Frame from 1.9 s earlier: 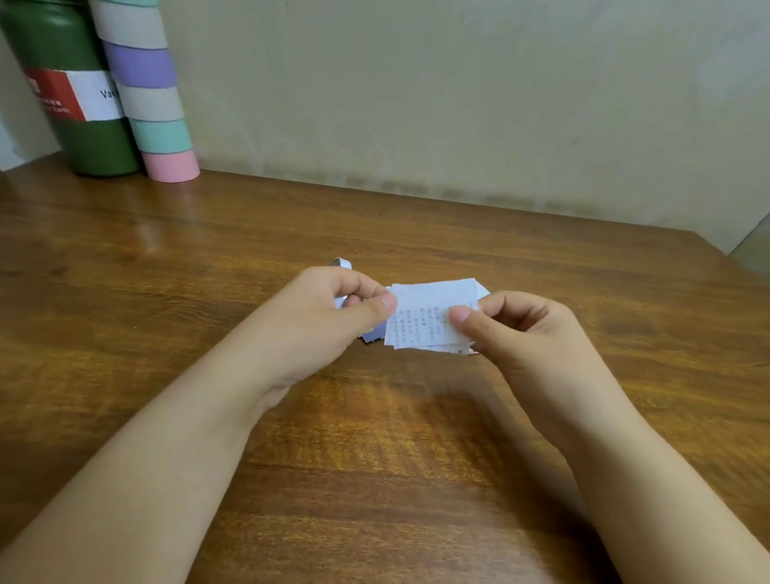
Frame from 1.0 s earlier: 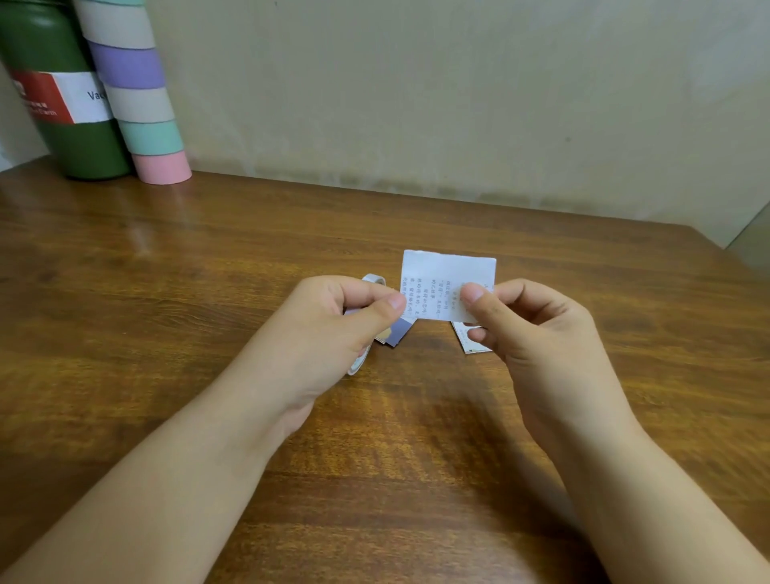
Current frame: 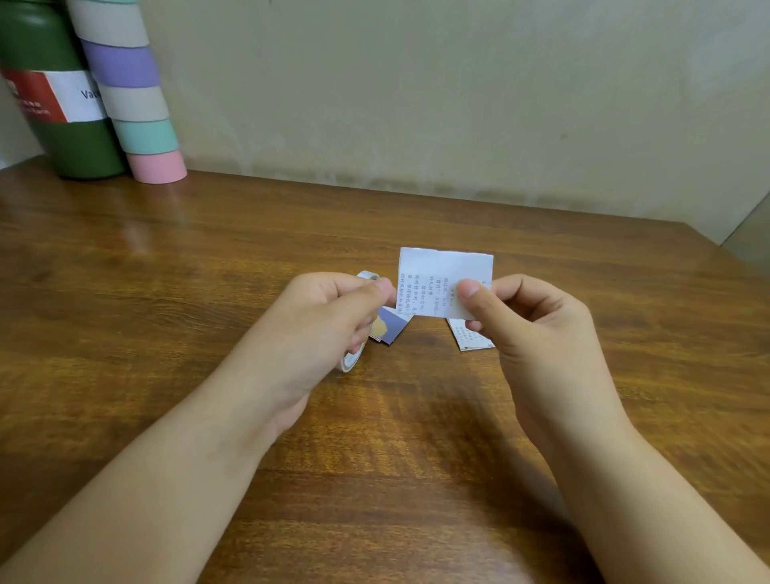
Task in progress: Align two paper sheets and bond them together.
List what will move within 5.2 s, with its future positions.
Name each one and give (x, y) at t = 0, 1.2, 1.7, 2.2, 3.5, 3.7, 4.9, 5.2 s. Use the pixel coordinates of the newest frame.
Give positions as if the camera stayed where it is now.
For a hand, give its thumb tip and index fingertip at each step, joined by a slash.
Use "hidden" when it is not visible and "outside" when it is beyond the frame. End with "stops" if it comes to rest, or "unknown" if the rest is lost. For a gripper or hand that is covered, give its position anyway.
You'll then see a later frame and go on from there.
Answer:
white printed paper sheets, paired: (445, 284) (433, 280) (432, 281) (432, 280) (428, 295) (427, 297) (423, 352) (415, 392)
thin white tape roll: (357, 323) (350, 324) (349, 325) (350, 326) (352, 310) (350, 311) (335, 316) (332, 316)
left hand: (391, 278)/(412, 316) (393, 297)/(398, 320) (392, 296)/(396, 322) (394, 296)/(399, 324) (400, 280)/(395, 316) (399, 283)/(394, 314) (413, 329)/(398, 348) (407, 369)/(392, 372)
right hand: (460, 282)/(474, 314) (468, 276)/(472, 302) (466, 277)/(479, 305) (463, 279)/(477, 306) (457, 284)/(457, 305) (455, 284)/(455, 305) (426, 333)/(446, 361) (420, 380)/(440, 370)

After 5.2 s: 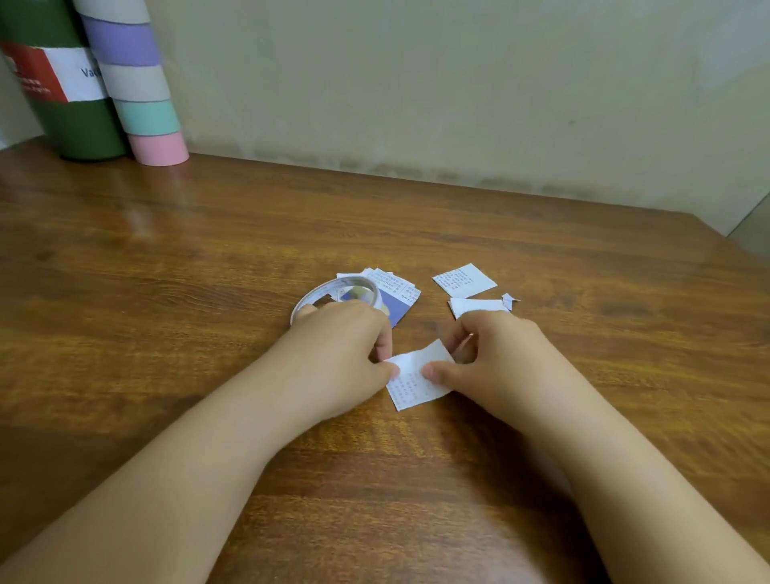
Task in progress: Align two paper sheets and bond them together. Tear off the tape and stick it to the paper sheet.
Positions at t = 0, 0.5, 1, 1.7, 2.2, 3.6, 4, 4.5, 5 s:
white printed paper sheets, paired: (417, 374) (412, 380) (411, 382) (404, 385) (402, 386) (416, 341) (489, 303) stops
thin white tape roll: (336, 299) (326, 301) (325, 301) (325, 302) (324, 303) (339, 267) (352, 257) (407, 277) (431, 295)
left hand: (410, 352)/(394, 354) (404, 356)/(390, 358) (404, 356)/(390, 360) (400, 358)/(386, 364) (401, 357)/(388, 364) (395, 321)/(381, 330) (349, 258)/(369, 218) (390, 291)/(418, 238) (416, 308)/(433, 321)
right hand: (423, 363)/(443, 354) (417, 349)/(425, 356) (405, 352)/(415, 360) (402, 370)/(415, 375) (399, 374)/(418, 379) (433, 330)/(450, 350) (508, 294)/(511, 308) (476, 267)/(480, 235) (449, 294)/(440, 266)

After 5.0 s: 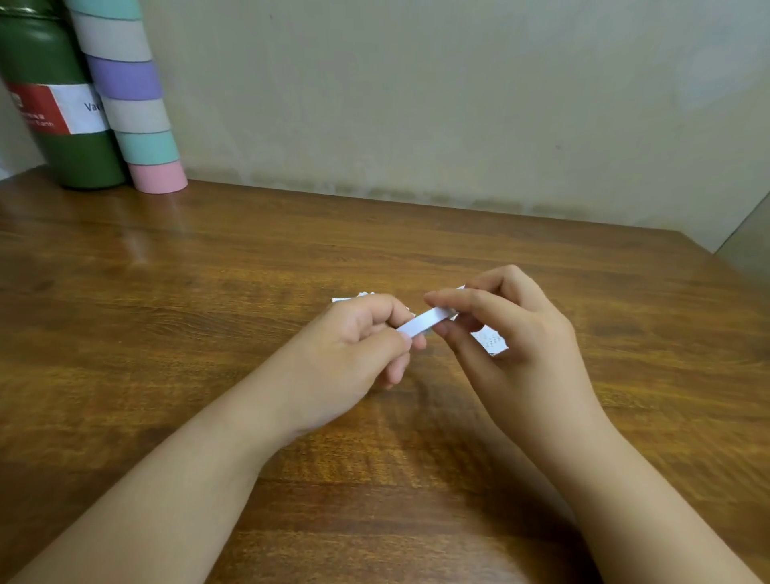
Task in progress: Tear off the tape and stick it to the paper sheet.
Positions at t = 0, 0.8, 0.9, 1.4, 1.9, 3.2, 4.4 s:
thin white tape roll: (423, 323) (395, 292) (398, 293) (399, 297) (398, 321) (376, 347) (361, 340)
small piece of double-sided tape: hidden hidden hidden hidden hidden (412, 260) (393, 274)
left hand: (408, 338)/(425, 349) (418, 325)/(442, 322) (417, 327)/(442, 324) (413, 325)/(440, 332) (415, 323)/(410, 349) (397, 304)/(435, 270) (376, 300)/(396, 299)
right hand: (442, 321)/(432, 294) (427, 316)/(434, 299) (427, 319)/(440, 302) (425, 315)/(423, 285) (418, 329)/(420, 330) (440, 360)/(401, 265) (454, 331)/(409, 271)

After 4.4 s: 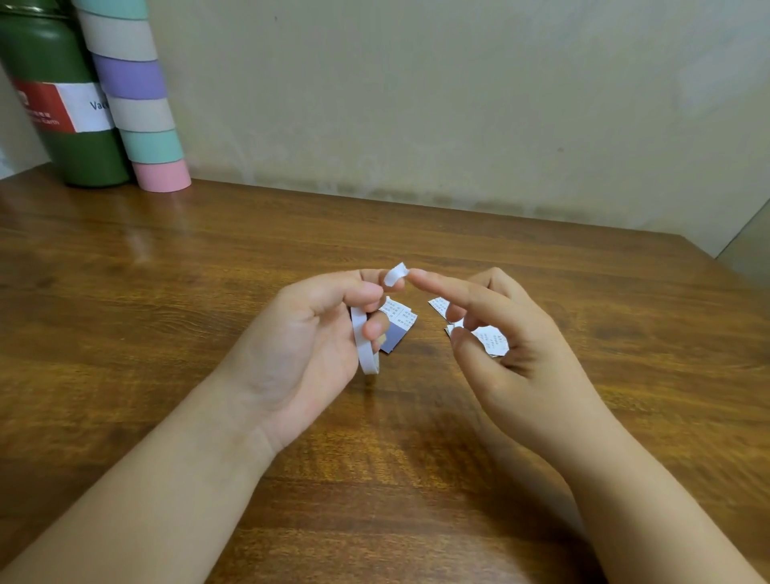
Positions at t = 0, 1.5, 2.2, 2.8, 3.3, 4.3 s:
thin white tape roll: (365, 340) (391, 288) (404, 291) (404, 286) (407, 285) (400, 294)
small piece of double-sided tape: (396, 275) (450, 306) (459, 302) (460, 301) (464, 289) (460, 288)
left hand: (379, 300)/(400, 299) (430, 386)/(474, 283) (427, 387)/(496, 298) (426, 390)/(486, 289) (424, 391)/(493, 291) (426, 403)/(495, 306)
right hand: (456, 332)/(412, 271) (453, 310)/(450, 311) (454, 308)/(459, 314) (461, 312)/(455, 316) (465, 301)/(463, 305) (469, 299)/(465, 301)

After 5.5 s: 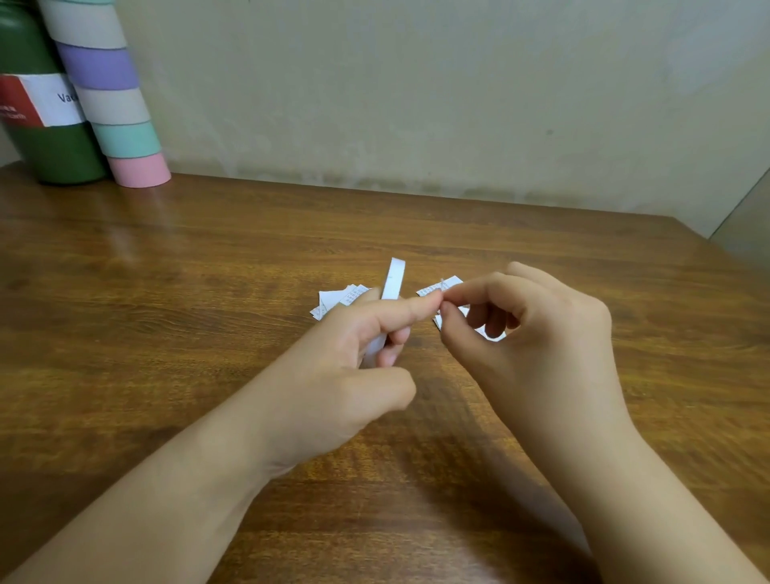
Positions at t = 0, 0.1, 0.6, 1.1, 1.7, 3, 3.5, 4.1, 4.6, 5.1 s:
thin white tape roll: (389, 291) (390, 290) (384, 285) (379, 282) (389, 283) hidden hidden (373, 276) (330, 259) (296, 247)
small piece of double-sided tape: (442, 289) (442, 290) (444, 287) (443, 284) (445, 290) (445, 287) (444, 286) (446, 288) (391, 277) (355, 266)
left hand: (407, 396)/(478, 291) (408, 391)/(479, 283) (397, 383)/(434, 325) (392, 381)/(475, 299) (404, 390)/(486, 296) unknown
right hand: (445, 301)/(443, 307) (447, 301)/(445, 308) (441, 304)/(449, 315) (447, 303)/(440, 300) (444, 303)/(443, 305) (451, 300)/(454, 308) (442, 298)/(444, 297) (452, 299)/(456, 316) (480, 290)/(472, 308) (471, 298)/(460, 286)

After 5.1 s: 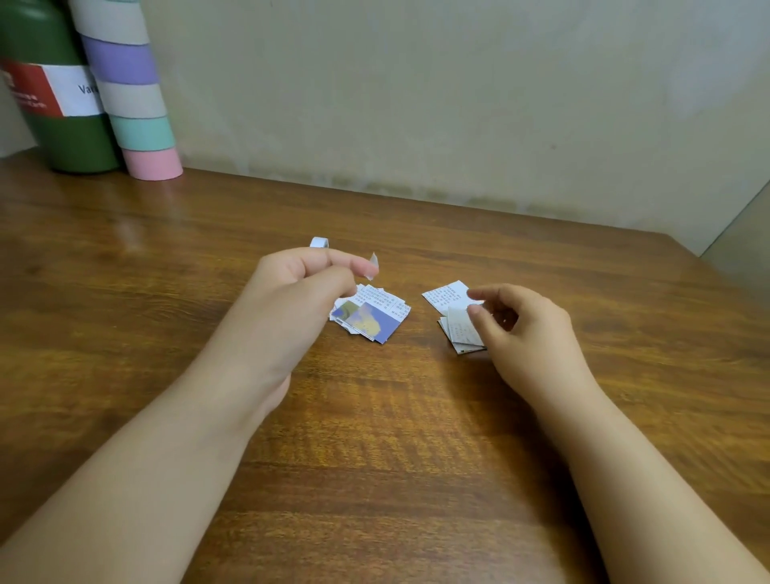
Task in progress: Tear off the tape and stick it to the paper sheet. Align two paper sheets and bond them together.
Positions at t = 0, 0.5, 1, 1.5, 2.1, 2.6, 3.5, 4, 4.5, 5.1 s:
thin white tape roll: (319, 244) (291, 234) (287, 232) (310, 243) (367, 283) (366, 284) (355, 278) (356, 274) (332, 273) hidden
small piece of double-sided tape: (373, 265) (345, 249) (342, 247) (361, 260) (414, 313) (416, 314) (409, 330) (412, 318) (424, 285) (431, 274)
paper sheet with purple and yellow pictures: (377, 317) (367, 316) (385, 301) (406, 403) (418, 408) (418, 408) (418, 408) (418, 408) (413, 409) (392, 369)
left hand: (357, 280)/(391, 273) (321, 268)/(357, 257) (320, 266)/(356, 254) (335, 277)/(371, 272) (390, 332)/(424, 328) (390, 336)/(428, 325) (391, 347)/(425, 331) (392, 340)/(438, 304) (361, 332)/(383, 320) (351, 297)/(372, 263)
right hand: (476, 302)/(466, 290) (366, 331)/(379, 286) (409, 298)/(403, 304) (418, 382)/(451, 391) (426, 310)/(401, 295) (416, 321)/(414, 320) (450, 287)/(402, 326) (459, 283)/(403, 328) (423, 421)/(412, 281) (430, 361)/(424, 265)

